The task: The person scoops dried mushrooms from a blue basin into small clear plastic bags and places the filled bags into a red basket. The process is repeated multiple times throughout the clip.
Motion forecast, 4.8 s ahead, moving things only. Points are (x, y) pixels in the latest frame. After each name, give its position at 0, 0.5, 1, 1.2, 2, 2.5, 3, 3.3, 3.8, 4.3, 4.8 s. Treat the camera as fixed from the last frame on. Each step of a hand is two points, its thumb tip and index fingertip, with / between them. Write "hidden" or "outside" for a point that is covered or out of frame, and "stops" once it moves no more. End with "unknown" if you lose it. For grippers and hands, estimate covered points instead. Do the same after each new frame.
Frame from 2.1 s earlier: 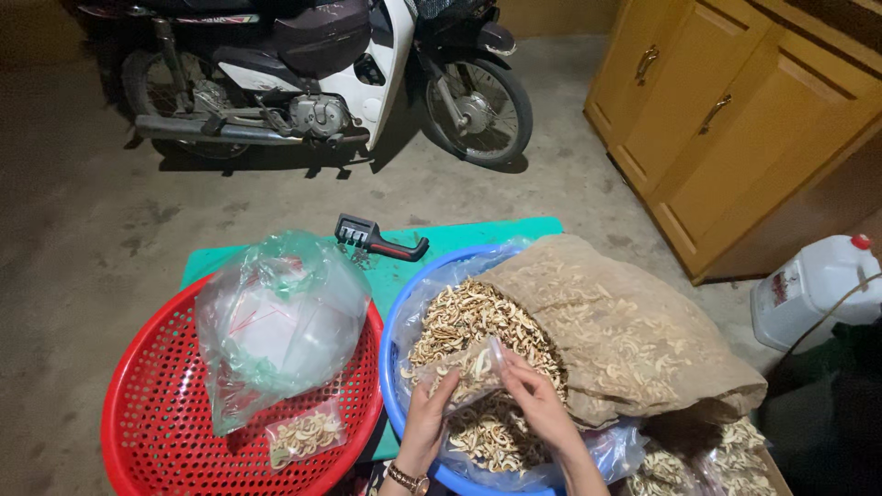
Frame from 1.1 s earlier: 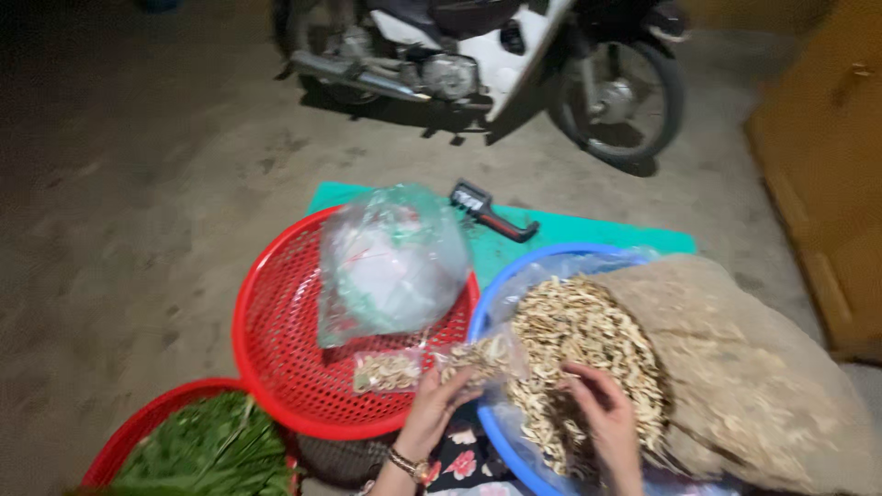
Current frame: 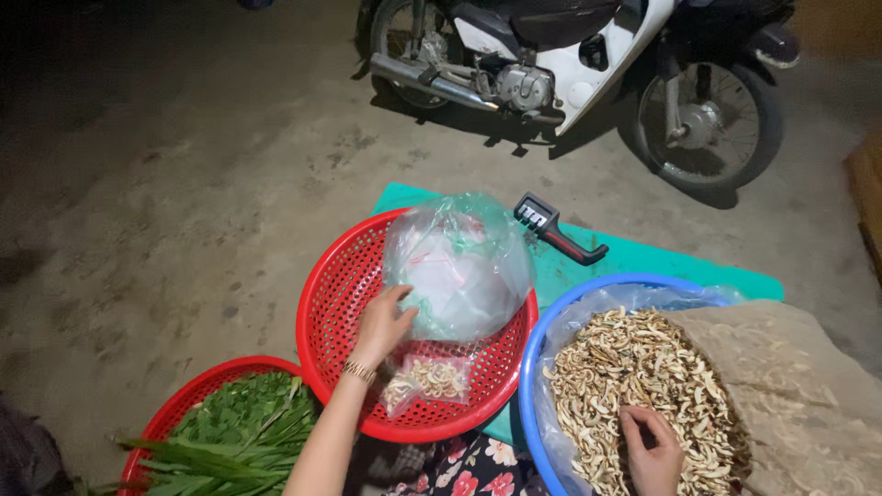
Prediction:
small clear plastic zip bag: hidden hidden (443, 291) (439, 279) (581, 416) (585, 427) (592, 424) (596, 428) (580, 421) (555, 394) (587, 407)
left hand: (416, 311)/(407, 287) (440, 294)/(431, 256) (435, 280)/(431, 277) (423, 263)/(419, 261) (570, 465)/(575, 366) (601, 483)/(610, 392) (613, 474)/(609, 389) (612, 460)/(615, 391) (604, 459)/(595, 395) (582, 433)/(567, 362) (606, 444)/(602, 372)
right hand: (625, 416)/(627, 412) (620, 416)/(620, 411) (619, 416)/(621, 412) (619, 415)/(620, 410) (573, 448)/(602, 380) (573, 466)/(594, 397) (617, 474)/(626, 430) (592, 449)/(599, 435) (632, 440)/(618, 418) (597, 475)/(601, 435) (638, 423)/(640, 412)

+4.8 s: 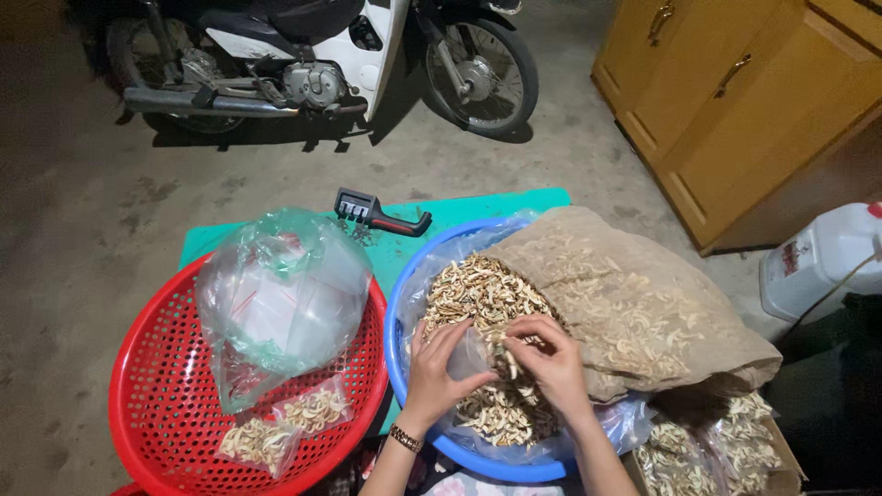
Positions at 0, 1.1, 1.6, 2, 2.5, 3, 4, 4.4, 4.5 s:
left hand: (495, 378)/(468, 321) (485, 368)/(457, 313) (484, 370)/(455, 312) (497, 381)/(468, 321) (505, 381)/(489, 321) (499, 378)/(480, 318) (475, 365)/(443, 309) (499, 370)/(474, 313) (495, 371)/(475, 314)
right hand: (511, 347)/(509, 337) (490, 368)/(501, 318) (500, 363)/(503, 346) (493, 342)/(496, 327) (498, 357)/(504, 340) (496, 359)/(494, 350) (501, 371)/(502, 351) (500, 335)/(508, 321) (494, 341)/(500, 327)

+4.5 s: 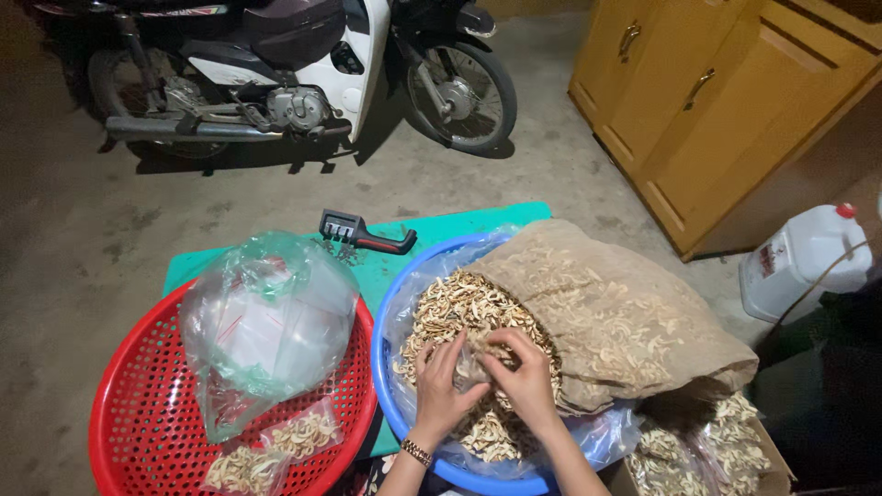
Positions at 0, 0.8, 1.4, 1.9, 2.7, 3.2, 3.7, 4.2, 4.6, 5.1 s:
small clear plastic zip bag: (471, 366) (476, 372) (475, 375) (472, 372) (477, 345) (471, 365) (467, 371) stops
left hand: (486, 386)/(463, 329) (492, 392)/(464, 333) (486, 391)/(466, 332) (483, 386)/(462, 338) (457, 367)/(425, 323) (452, 366)/(458, 349) (457, 374)/(460, 353) (463, 378)/(461, 356) (463, 376)/(460, 352) (439, 362)/(456, 348)
right hand: (483, 356)/(489, 341) (495, 375)/(492, 353) (465, 390)/(464, 386) (491, 384)/(485, 365) (519, 352)/(508, 347) (523, 369)/(520, 340) (521, 362)/(517, 344) (513, 370)/(504, 352) (497, 379)/(485, 362) (495, 380)/(485, 367)

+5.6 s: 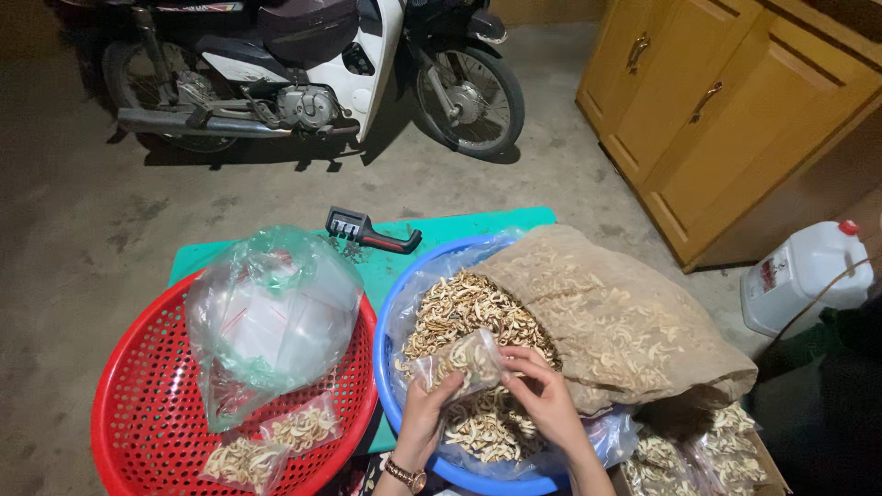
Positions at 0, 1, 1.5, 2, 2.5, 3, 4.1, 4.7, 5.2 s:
small clear plastic zip bag: (459, 366) (369, 389) (245, 455) (236, 461) stops
small clear plastic zip bag: hidden hidden hidden hidden hidden hidden (273, 327) (443, 374) (442, 383)
left hand: (459, 375)/(458, 355) (383, 389)/(383, 369) (255, 422)/(252, 419) (314, 424)/(294, 394) (317, 343)/(290, 308) (308, 331)/(289, 305) (243, 324)/(235, 327) (472, 392)/(423, 332) (475, 411)/(433, 344)
right hand: (503, 381)/(495, 364) (519, 361)/(510, 353) (518, 348)/(512, 344) (514, 354)/(509, 347) (504, 352)/(498, 347) (507, 362)/(502, 358) (488, 356)/(482, 346) (458, 379)/(451, 354) (477, 404)/(465, 377)

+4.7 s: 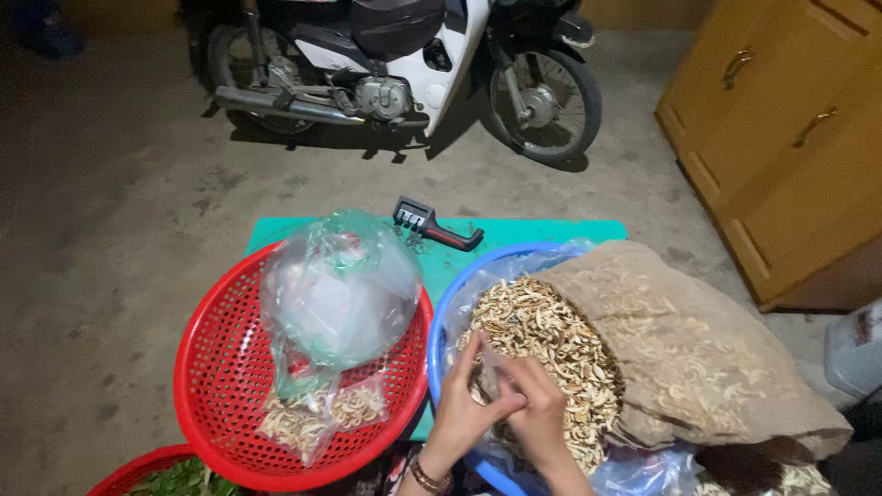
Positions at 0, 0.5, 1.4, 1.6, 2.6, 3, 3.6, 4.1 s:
small clear plastic zip bag: (489, 375) (487, 383) (502, 393) (506, 397) (517, 393) (503, 384) (475, 382) (461, 363)
left hand: (517, 398)/(474, 330) (517, 417)/(484, 343) (528, 424)/(496, 352) (533, 429)/(505, 364) (529, 428)/(510, 363) (523, 418)/(492, 360) (450, 381)/(459, 340) (479, 389)/(456, 334)
right hand: (502, 382)/(499, 356) (519, 411)/(511, 381) (520, 399)/(522, 393) (519, 400)/(521, 386) (523, 375)/(520, 363) (522, 372)/(517, 359) (515, 405)/(513, 382) (498, 390)/(514, 340)

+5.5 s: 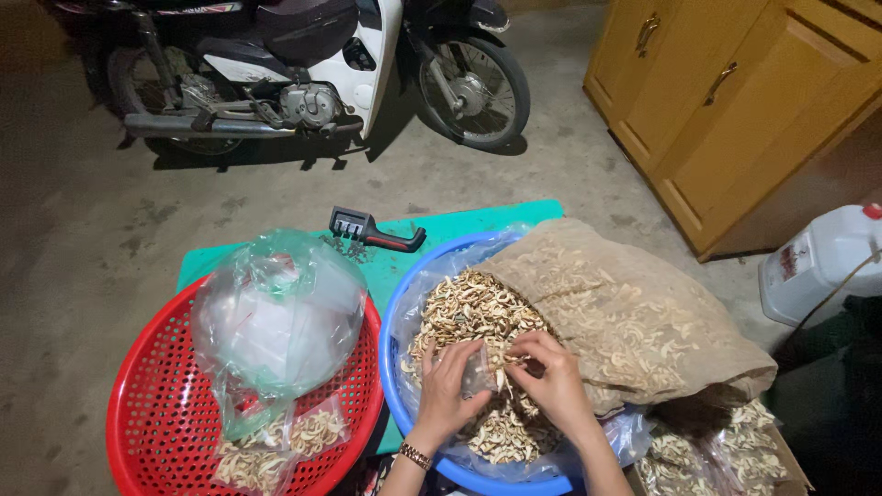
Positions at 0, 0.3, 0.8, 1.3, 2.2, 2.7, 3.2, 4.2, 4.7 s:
small clear plastic zip bag: (475, 372) (477, 371) (479, 371) (483, 372) (472, 362) (487, 375) (493, 375) (490, 368) (468, 366)
left hand: (487, 394)/(479, 341) (491, 394)/(480, 341) (501, 398)/(474, 334) (502, 388)/(485, 334) (501, 377)/(472, 325) (502, 393)/(489, 332) (509, 391)/(484, 328) (506, 389)/(480, 325) (495, 381)/(452, 322)
right hand: (510, 367)/(510, 349) (510, 368)/(504, 353) (506, 370)/(494, 354) (509, 375)/(506, 349) (509, 391)/(512, 364) (509, 378)/(506, 354) (511, 368)/(511, 357) (511, 365)/(500, 356) (507, 379)/(505, 347)

